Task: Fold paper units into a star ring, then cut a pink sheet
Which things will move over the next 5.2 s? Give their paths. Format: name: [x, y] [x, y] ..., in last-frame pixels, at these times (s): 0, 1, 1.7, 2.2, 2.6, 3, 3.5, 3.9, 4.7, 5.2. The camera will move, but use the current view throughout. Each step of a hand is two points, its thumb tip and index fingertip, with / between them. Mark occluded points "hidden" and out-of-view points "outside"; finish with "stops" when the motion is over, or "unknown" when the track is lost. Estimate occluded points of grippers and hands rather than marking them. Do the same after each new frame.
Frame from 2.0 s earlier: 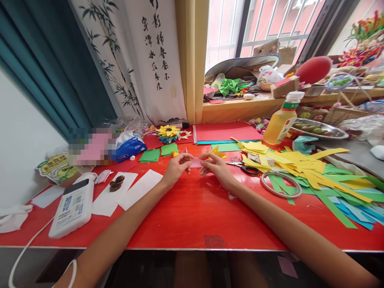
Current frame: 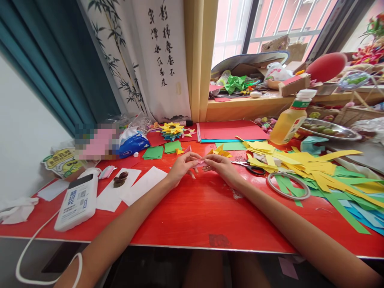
left hand: [200, 161]/[201, 158] [202, 164]/[201, 164] [202, 164]/[201, 164] [201, 163]/[201, 163] [201, 163]/[200, 163] [202, 163]/[200, 164] [203, 163]/[198, 163] [202, 162]/[197, 160] [199, 161]/[196, 170] [202, 164]/[198, 169]

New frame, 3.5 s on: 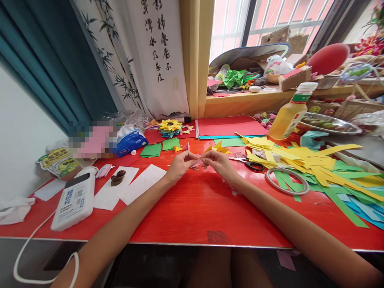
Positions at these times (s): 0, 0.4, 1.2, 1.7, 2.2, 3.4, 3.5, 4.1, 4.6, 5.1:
left hand: [201, 160]/[196, 160] [199, 159]/[195, 157] [197, 158]/[194, 167] [200, 161]/[196, 166] [199, 160]/[196, 164] [201, 163]/[199, 156] [201, 163]/[200, 156] [202, 163]/[208, 156] [202, 164]/[206, 153] [201, 163]/[206, 156]

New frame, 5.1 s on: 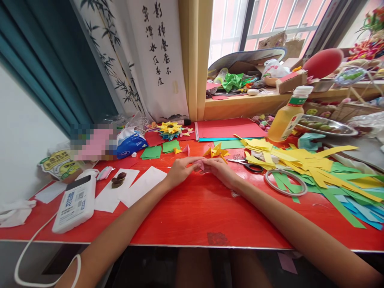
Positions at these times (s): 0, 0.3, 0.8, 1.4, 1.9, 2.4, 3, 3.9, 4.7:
pink folded paper unit: [202, 165] [194, 159] [197, 161] [199, 157] [199, 157] [199, 158] [200, 157] [199, 160] [193, 163]
left hand: [201, 165]/[206, 159] [196, 157]/[198, 157] [197, 159]/[199, 161] [192, 156]/[197, 154] [195, 158]/[196, 158] [196, 159]/[197, 158] [191, 155]/[195, 156] [195, 158]/[194, 161] [194, 157]/[194, 162]
right hand: [204, 160]/[200, 166] [203, 157]/[201, 162] [199, 163]/[200, 171] [202, 159]/[203, 166] [202, 160]/[203, 168] [201, 161]/[203, 167] [201, 160]/[203, 166] [199, 162]/[201, 170] [210, 157]/[210, 158]

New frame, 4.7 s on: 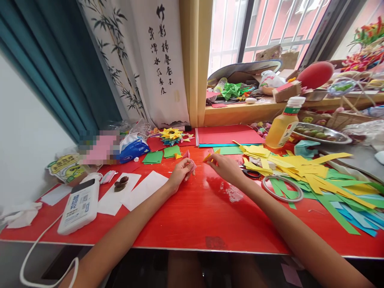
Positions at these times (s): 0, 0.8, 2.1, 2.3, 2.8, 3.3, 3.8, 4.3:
yellow folded paper unit: [209, 158] [207, 168] [203, 165] stops
left hand: [194, 162]/[193, 168] [202, 165]/[200, 168] [200, 162]/[197, 163] [200, 165]/[197, 164] stops

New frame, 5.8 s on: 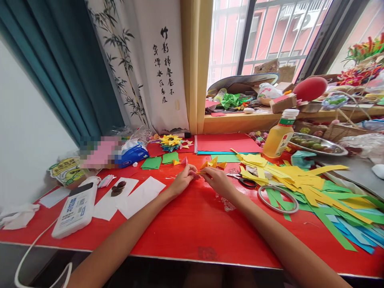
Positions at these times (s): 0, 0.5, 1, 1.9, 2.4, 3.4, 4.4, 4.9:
pink folded paper unit: hidden hidden [195, 172] [196, 179] [195, 181] [196, 176] [190, 176] [189, 177]
yellow folded paper unit: [214, 162] [214, 162] [214, 162] [214, 162] [210, 164] [210, 165] [198, 172] [196, 171]
left hand: [196, 174]/[197, 172] [198, 176]/[200, 173] [197, 171]/[198, 177] [199, 173]/[197, 180] [199, 174]/[198, 181] [197, 170]/[197, 178] [195, 171]/[194, 171] [198, 173]/[198, 171]
right hand: [204, 174]/[200, 177] [202, 175]/[199, 178] [202, 169]/[203, 176] [213, 162]/[209, 161] [216, 167]/[212, 160] [219, 164]/[215, 164] [204, 173]/[202, 170] [201, 174]/[200, 169]

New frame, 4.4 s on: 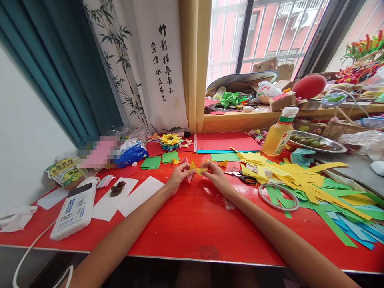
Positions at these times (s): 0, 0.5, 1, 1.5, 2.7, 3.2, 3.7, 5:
right hand: [204, 171]/[202, 169] [201, 172]/[200, 168] [204, 168]/[199, 169] [203, 171]/[202, 166] [206, 171]/[199, 169] [208, 177]/[196, 177] [208, 170]/[197, 172] [204, 169]/[199, 171]

